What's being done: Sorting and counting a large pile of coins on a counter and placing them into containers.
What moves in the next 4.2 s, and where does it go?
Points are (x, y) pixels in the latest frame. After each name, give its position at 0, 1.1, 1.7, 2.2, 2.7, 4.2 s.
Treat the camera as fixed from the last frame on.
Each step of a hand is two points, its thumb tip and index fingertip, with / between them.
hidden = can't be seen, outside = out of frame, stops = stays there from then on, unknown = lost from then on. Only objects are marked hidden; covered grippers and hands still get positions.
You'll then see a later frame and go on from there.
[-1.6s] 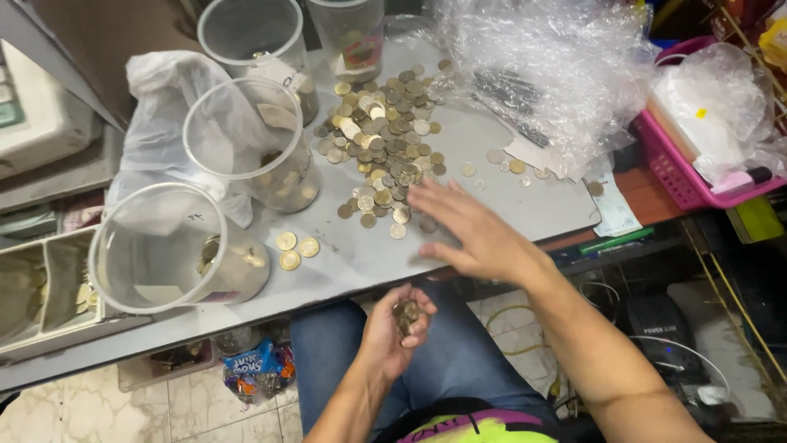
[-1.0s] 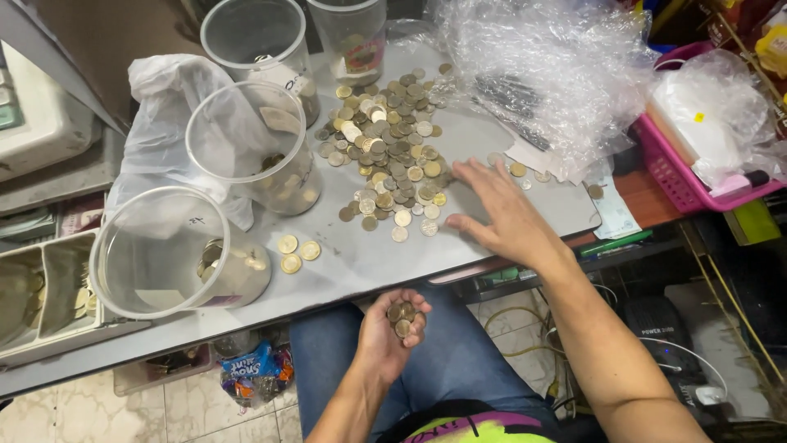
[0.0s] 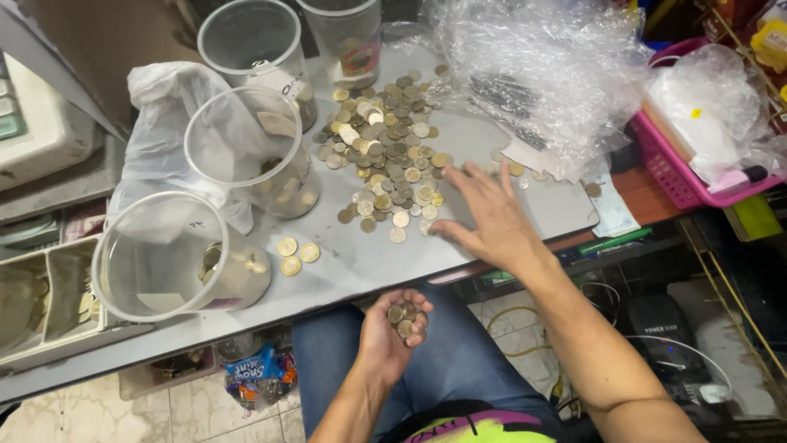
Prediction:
bunch of dark brass coins: (403, 319) (396, 323) (405, 323) (396, 325) (389, 338) (360, 349)
left hand: (403, 292)/(417, 299) (400, 295)/(408, 300) (407, 289)/(427, 293) (395, 291)/(405, 303) (375, 299)/(397, 298) (336, 307)/(384, 289)
right hand: (431, 228)/(441, 169) (442, 224)/(440, 180) (417, 295)/(403, 263) (404, 256)/(397, 215) (393, 353)/(373, 330) (362, 331)/(363, 331)

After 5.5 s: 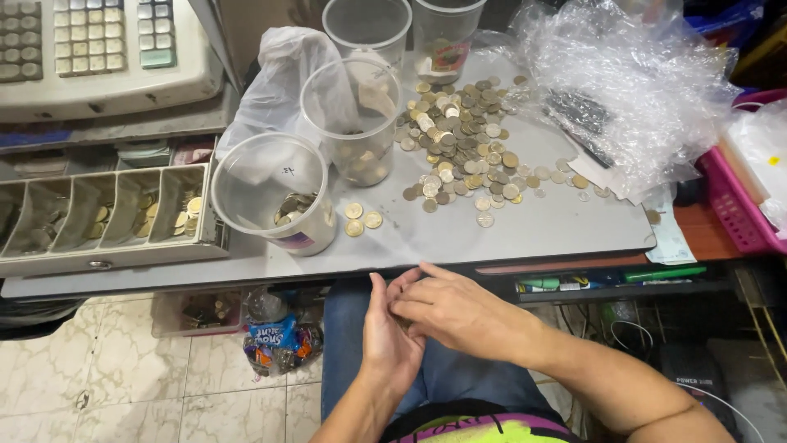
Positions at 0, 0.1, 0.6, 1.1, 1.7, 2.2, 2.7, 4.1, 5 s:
bunch of dark brass coins: hidden hidden (418, 298) (504, 240) (603, 218) (608, 214) (614, 210) stops
handful of silver coins: hidden hidden hidden hidden hidden hidden (430, 302) (433, 310) (444, 311)
left hand: (373, 275)/(419, 272) (368, 276)/(415, 272) (384, 262)/(420, 259) (443, 245)/(473, 248) (481, 288)/(485, 286) (480, 300)/(483, 301) (433, 278)/(442, 290) (438, 277)/(452, 291) (452, 277)/(462, 301)
right hand: (416, 324)/(400, 317) (416, 321)/(404, 321) (419, 313)/(406, 307) (486, 262)/(480, 248) (609, 220)/(615, 234) (586, 222)/(580, 194) (470, 312)/(459, 250) (482, 261)/(488, 196) (489, 255)/(501, 208)

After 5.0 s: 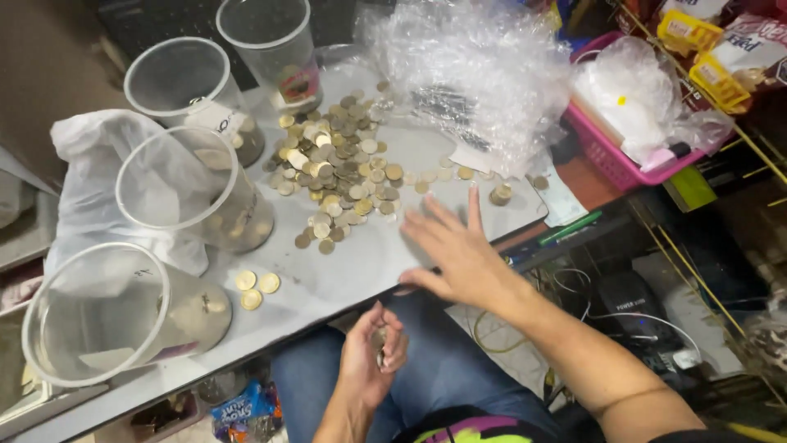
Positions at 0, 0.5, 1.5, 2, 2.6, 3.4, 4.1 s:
handful of silver coins: (381, 342) (382, 346) (393, 339) (388, 338) (375, 342) (355, 350) (356, 351)
left hand: (379, 304)/(395, 326) (379, 305)/(406, 320) (383, 299)/(414, 299) (382, 303)/(410, 306) (365, 309)/(393, 306) (346, 319)/(364, 318) (346, 319)/(368, 320)
right hand: (399, 278)/(398, 225) (383, 260)/(386, 202) (421, 340)/(395, 286) (416, 274)/(412, 246) (388, 371)/(353, 295) (327, 327)/(301, 271) (325, 294)/(307, 235)

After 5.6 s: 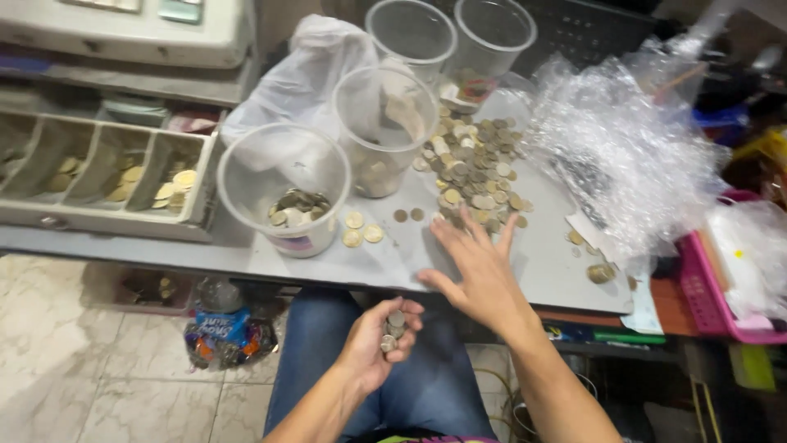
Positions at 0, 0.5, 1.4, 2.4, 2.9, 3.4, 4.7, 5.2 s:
handful of silver coins: (392, 331) (318, 269) hidden hidden hidden hidden hidden hidden
large gold-rimmed coin: (373, 233) (373, 233) (373, 233) (381, 261) (385, 276) hidden hidden hidden
left hand: (401, 301)/(419, 309) (346, 245)/(360, 270) (409, 299)/(420, 316) (358, 296)/(370, 307) (362, 292)/(377, 300) (360, 295)/(373, 301) (348, 297)/(354, 304) (362, 299)/(371, 307)
right hand: (419, 276)/(430, 226) (444, 329)/(442, 302) (425, 300)/(423, 278) (358, 275)/(349, 245) (382, 291)/(379, 275) (393, 296)/(389, 295) (347, 295)/(338, 286) (524, 262)/(521, 257)

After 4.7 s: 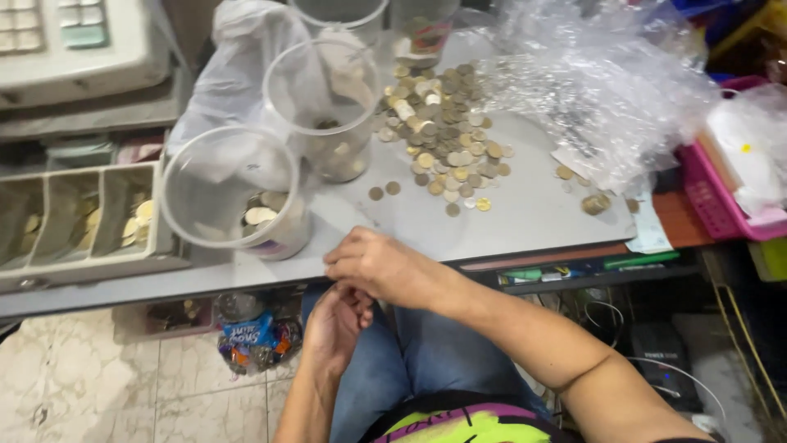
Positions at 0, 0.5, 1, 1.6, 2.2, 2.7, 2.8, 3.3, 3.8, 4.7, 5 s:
short stack of gold-rimmed coins: hidden (531, 210) (543, 198) stops
handful of brass coins: hidden hidden hidden (410, 292) (414, 304) (414, 301) (409, 301) (401, 303) (392, 304) (388, 304) (383, 307)
left hand: (347, 283)/(355, 289) (362, 281)/(373, 287) (419, 272)/(431, 280) (416, 276)/(425, 284) (419, 274)/(431, 283) (417, 278)/(435, 288) (414, 278)/(433, 284) (405, 277)/(425, 286) (399, 278)/(418, 287) (388, 280)/(409, 281) (384, 281)/(408, 282)
right hand: (339, 283)/(329, 277) (513, 210)/(510, 205) (453, 259)/(454, 220) (443, 281)/(439, 234) (444, 322)/(430, 283) (443, 318)/(427, 269) (432, 269)/(428, 207) (407, 257)/(405, 193) (406, 248)/(418, 191) (407, 291)/(385, 245) (406, 285)/(395, 240)

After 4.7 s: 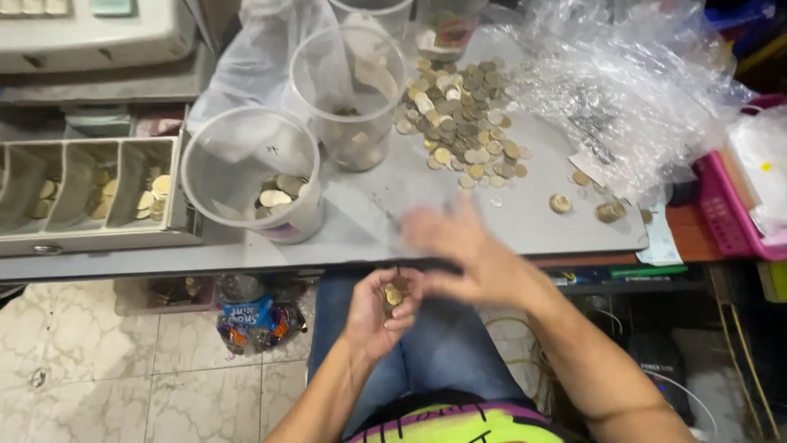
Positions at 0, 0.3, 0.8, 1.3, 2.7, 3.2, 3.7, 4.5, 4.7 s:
handful of brass coins: (393, 297) (389, 299) (405, 298) (414, 296) (429, 295) (442, 300) (431, 298) stops
crumpled clear plastic wrap: (621, 92) (621, 92) (621, 92) (621, 92) (621, 92) (621, 92) (621, 92) (634, 83) (621, 83)
left hand: (395, 273)/(417, 275) (391, 274)/(415, 276) (410, 272)/(429, 282) (420, 271)/(440, 280) (438, 270)/(455, 282) (447, 270)/(468, 282) (437, 270)/(455, 285) (446, 276)/(461, 292) (439, 276)/(454, 290)
right hand: (418, 285)/(399, 237) (417, 280)/(408, 233) (468, 250)/(474, 208) (448, 249)/(450, 197) (466, 237)/(501, 189) (475, 292)/(475, 253) (529, 206)/(564, 184) (617, 173)/(593, 157) (622, 166)/(611, 149)

